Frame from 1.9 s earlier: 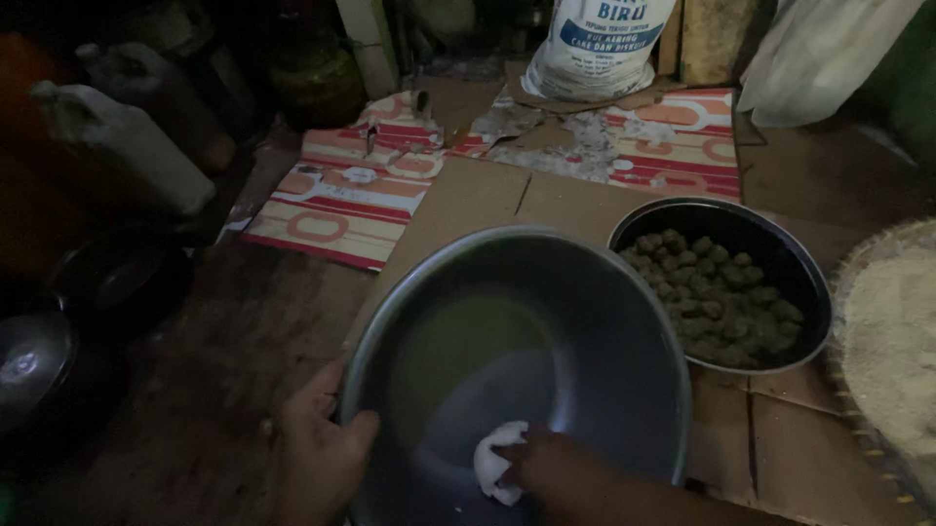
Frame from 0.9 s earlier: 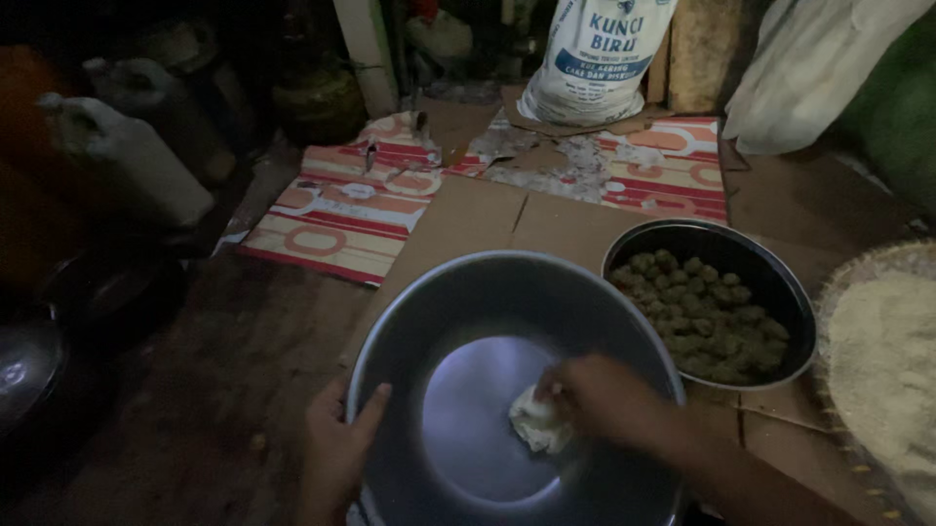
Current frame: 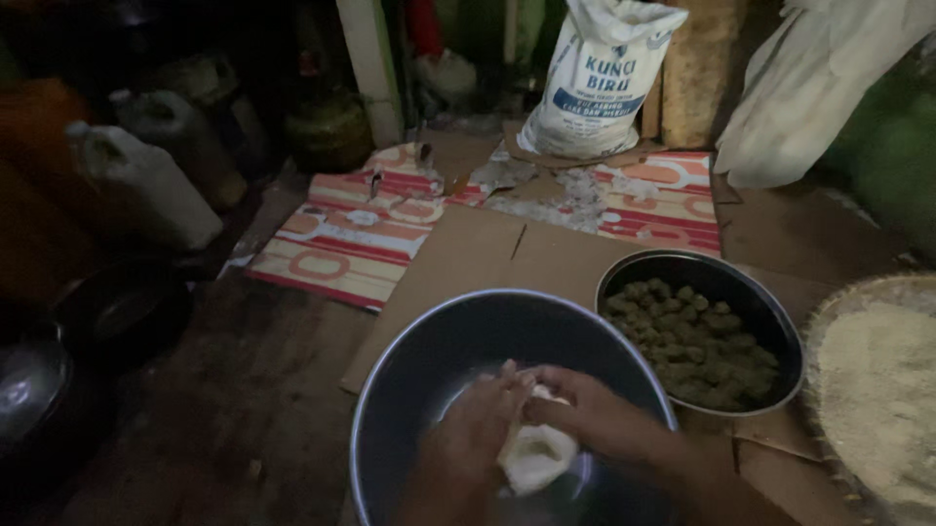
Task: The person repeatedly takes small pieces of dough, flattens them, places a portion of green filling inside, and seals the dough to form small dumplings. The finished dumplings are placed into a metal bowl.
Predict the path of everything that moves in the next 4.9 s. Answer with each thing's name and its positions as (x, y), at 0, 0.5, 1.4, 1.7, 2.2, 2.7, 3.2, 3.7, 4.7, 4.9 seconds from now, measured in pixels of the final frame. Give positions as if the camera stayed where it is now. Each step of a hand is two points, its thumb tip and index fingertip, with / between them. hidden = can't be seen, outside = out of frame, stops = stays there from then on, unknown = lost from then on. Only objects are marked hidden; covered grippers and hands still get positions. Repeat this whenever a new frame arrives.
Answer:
lump of white dough: (535, 446) (543, 432) hidden hidden hidden (537, 468) stops
short roll of white dough: hidden hidden (654, 466) (618, 441) (617, 424) (601, 438) (653, 451) stops
small white dough piece: hidden hidden hidden hidden hidden hidden (636, 402) (618, 390) (578, 364) (566, 385)
left hand: (512, 460)/(499, 376) (533, 462)/(527, 420) (446, 347)/(528, 301) (479, 369)/(536, 317) (482, 368)/(509, 313) (548, 412)/(542, 429) (563, 415)/(542, 372) (487, 363)/(557, 316) (565, 375)/(570, 336) (555, 358)/(579, 341)
right hand: (529, 408)/(512, 390) (547, 410)/(558, 419) (520, 359)/(538, 294) (528, 387)/(556, 331) (551, 376)/(579, 316) (563, 435)/(549, 376) (635, 368)/(619, 372) (565, 382)/(578, 322) (584, 360)/(551, 360) (566, 384)/(536, 366)

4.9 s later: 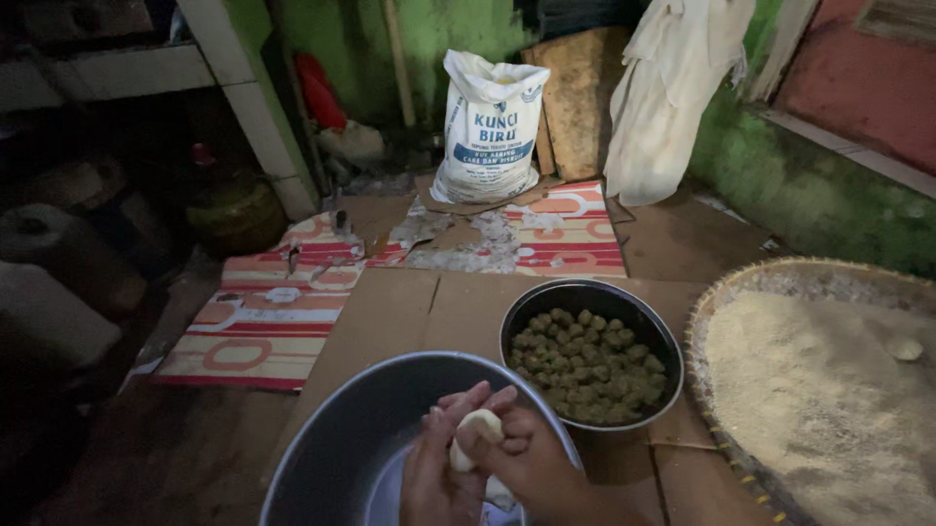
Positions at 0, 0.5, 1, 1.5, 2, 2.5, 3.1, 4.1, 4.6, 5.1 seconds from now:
short roll of white dough: (500, 495) (500, 495) (500, 495) (500, 495) (500, 495) (500, 495) (500, 495) (435, 477) (446, 473) hidden
small white dough piece: (475, 435) (456, 420) (457, 409) (471, 399) (479, 419) (502, 412) (622, 394) hidden hidden hidden
green filling ball: hidden hidden hidden (476, 397) (490, 412) (493, 414) hidden hidden hidden hidden
left hand: (456, 411)/(482, 388) (449, 407)/(461, 388) (430, 396)/(453, 379) (459, 419)/(458, 371) (488, 445)/(465, 400) (480, 444)/(474, 391) (463, 437)/(421, 375) (461, 489)/(430, 415) (469, 486)/(463, 456) (359, 415)/(392, 359)
right hand: (474, 435)/(447, 421) (622, 347)/(626, 340) (521, 369)/(531, 336) (490, 432)/(492, 396) (514, 446)/(518, 392) (520, 438)/(519, 391) (689, 372)/(609, 354) (457, 474)/(450, 441) (518, 394)/(501, 419) (472, 448)/(465, 451)

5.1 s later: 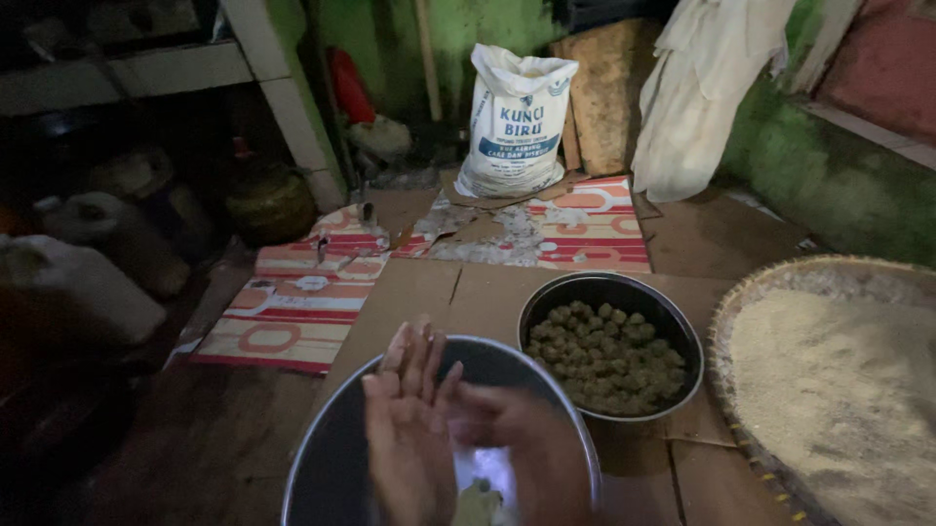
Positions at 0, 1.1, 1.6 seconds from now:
small white dough piece: hidden (470, 404) (444, 404)
left hand: (381, 390)/(413, 341) (452, 412)/(462, 380) (441, 401)/(449, 376)
right hand: (487, 427)/(480, 430) (474, 392)/(458, 373) (523, 312)/(497, 329)

